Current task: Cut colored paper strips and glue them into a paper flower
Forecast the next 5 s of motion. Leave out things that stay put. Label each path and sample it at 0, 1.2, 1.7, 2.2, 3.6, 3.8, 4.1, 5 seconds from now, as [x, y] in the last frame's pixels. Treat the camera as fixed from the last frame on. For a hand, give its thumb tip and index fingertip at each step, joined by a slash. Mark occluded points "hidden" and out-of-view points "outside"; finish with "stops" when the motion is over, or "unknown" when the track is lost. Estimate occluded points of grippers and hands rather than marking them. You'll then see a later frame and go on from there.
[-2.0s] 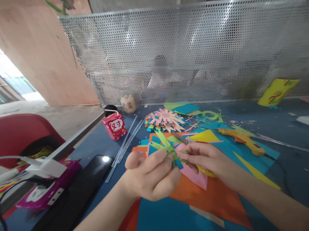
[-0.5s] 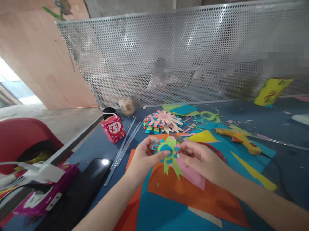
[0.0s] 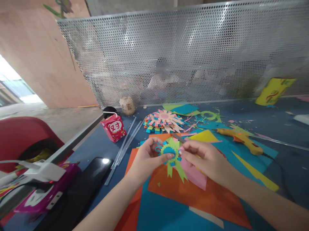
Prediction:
green and blue paper flower with ribbon tails: [169, 153] [162, 133] [163, 133] [168, 145] [173, 164] stops
yellow hot glue gun: [241, 139] [241, 139] [241, 139] [241, 139] hidden [241, 129] [221, 110] [197, 126]
pink paper strip: hidden hidden hidden [186, 140] [164, 141] [162, 141] [164, 141] [169, 146]
left hand: [177, 155]/[163, 146] [159, 139]/[152, 135] [159, 139]/[152, 134] [166, 151]/[159, 144] [168, 146]/[165, 148] [166, 145]/[163, 146] [167, 144]/[164, 149] [170, 151]/[169, 155]
right hand: [180, 151]/[181, 156] [176, 158]/[173, 157] [173, 151]/[167, 152] [187, 137]/[189, 133] unknown

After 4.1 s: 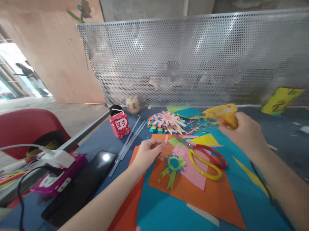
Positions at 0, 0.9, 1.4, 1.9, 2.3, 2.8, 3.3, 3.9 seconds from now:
yellow hot glue gun: [223, 114] [199, 128] [198, 128] [198, 129] [199, 128] [201, 127] [199, 128] [196, 130]
pink paper strip: [166, 140] [171, 146] stops
left hand: [169, 143]/[166, 147] [172, 150]/[170, 154] stops
right hand: [220, 123]/[230, 124] [201, 135]/[210, 136] [201, 135]/[210, 135] [201, 135]/[211, 137] [202, 134]/[211, 137] [204, 133]/[213, 137] [203, 134]/[211, 138] [199, 136]/[208, 138]

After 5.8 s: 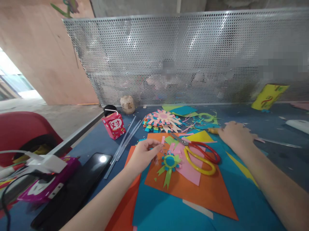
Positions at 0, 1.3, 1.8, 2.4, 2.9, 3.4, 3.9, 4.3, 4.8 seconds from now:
green and blue paper flower with ribbon tails: [170, 161] [169, 160] [167, 160] [160, 144] [158, 142] [160, 149] [160, 142] [158, 140] [160, 143]
pink paper strip: [163, 141] [182, 137] [180, 139] [182, 136] [182, 141] [183, 143] [183, 141] [181, 137] [181, 137]
left hand: [165, 145]/[162, 149] [174, 165]/[163, 154] [171, 165]/[162, 155] [167, 144]/[162, 140] [164, 143]/[155, 137] [160, 150]/[160, 144] [165, 144]/[156, 131] [163, 142]/[154, 132] [164, 142]/[154, 134]

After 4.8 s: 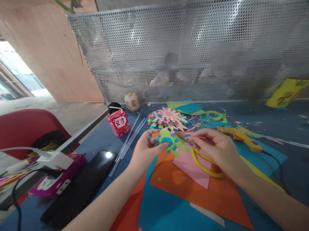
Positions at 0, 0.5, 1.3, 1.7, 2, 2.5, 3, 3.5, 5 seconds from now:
green and blue paper flower with ribbon tails: [167, 142] [172, 147] [175, 153] [173, 152] [172, 151] [176, 156] [177, 159] [175, 156] [181, 154]
pink paper strip: [189, 136] [191, 136] [193, 138] [193, 139] [192, 139] [192, 139] [192, 139] [192, 138] [198, 145]
left hand: [171, 142]/[160, 132] [175, 150]/[164, 133] [178, 154]/[166, 135] [177, 153]/[169, 135] [176, 152]/[169, 135] [179, 157]/[172, 137] [180, 160]/[176, 140] [181, 157]/[172, 136] [169, 162]/[186, 173]
right hand: [191, 137]/[193, 139] [196, 140]/[197, 141] [197, 138]/[198, 139] [195, 139]/[196, 139] [196, 138]/[196, 138] [197, 137]/[197, 138] [195, 140]/[192, 142] [196, 137]/[195, 139] [206, 149]/[201, 151]

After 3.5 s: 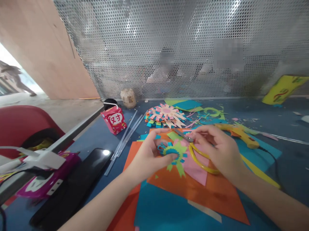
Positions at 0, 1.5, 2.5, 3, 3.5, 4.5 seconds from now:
green and blue paper flower with ribbon tails: [172, 153] [180, 151] [179, 154] [170, 145] [172, 148] [173, 149]
pink paper strip: [190, 135] [197, 143] [191, 151] [186, 135] [188, 139] [189, 140]
left hand: [179, 155]/[170, 133] [166, 161]/[184, 172] [167, 161]/[178, 171] [175, 145]/[164, 133] [177, 147]/[166, 134] [179, 149]/[167, 136]
right hand: [195, 134]/[194, 136] [205, 146]/[200, 148] [198, 158]/[191, 157] [185, 148]/[187, 127] [184, 147]/[185, 132] [183, 146]/[185, 133]

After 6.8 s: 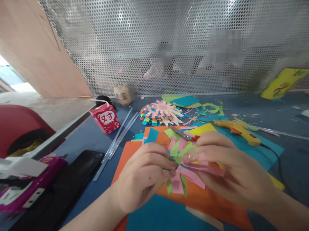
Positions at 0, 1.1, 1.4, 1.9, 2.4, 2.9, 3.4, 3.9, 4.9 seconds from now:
green and blue paper flower with ribbon tails: [176, 163] [184, 184] [182, 181] [158, 140] [152, 135] [169, 153] [161, 147] [168, 153] [152, 135]
pink paper strip: [203, 167] [219, 209] [225, 200] [167, 125] [158, 119] [188, 139] [173, 127] [182, 138] [156, 119]
left hand: [168, 174]/[179, 188] [176, 179]/[185, 186] [178, 176]/[165, 161] [163, 140]/[149, 131] [155, 133]/[142, 127] [175, 153]/[160, 137] [166, 143]/[159, 132] [176, 151]/[160, 138] [155, 131]/[146, 130]
right hand: [196, 165]/[187, 163] [194, 157]/[177, 157] [183, 180]/[171, 171] [176, 175]/[179, 173] [180, 152]/[184, 152] [172, 170]/[165, 160] [195, 123]/[195, 135] [174, 171]/[164, 151] outside/[201, 226]

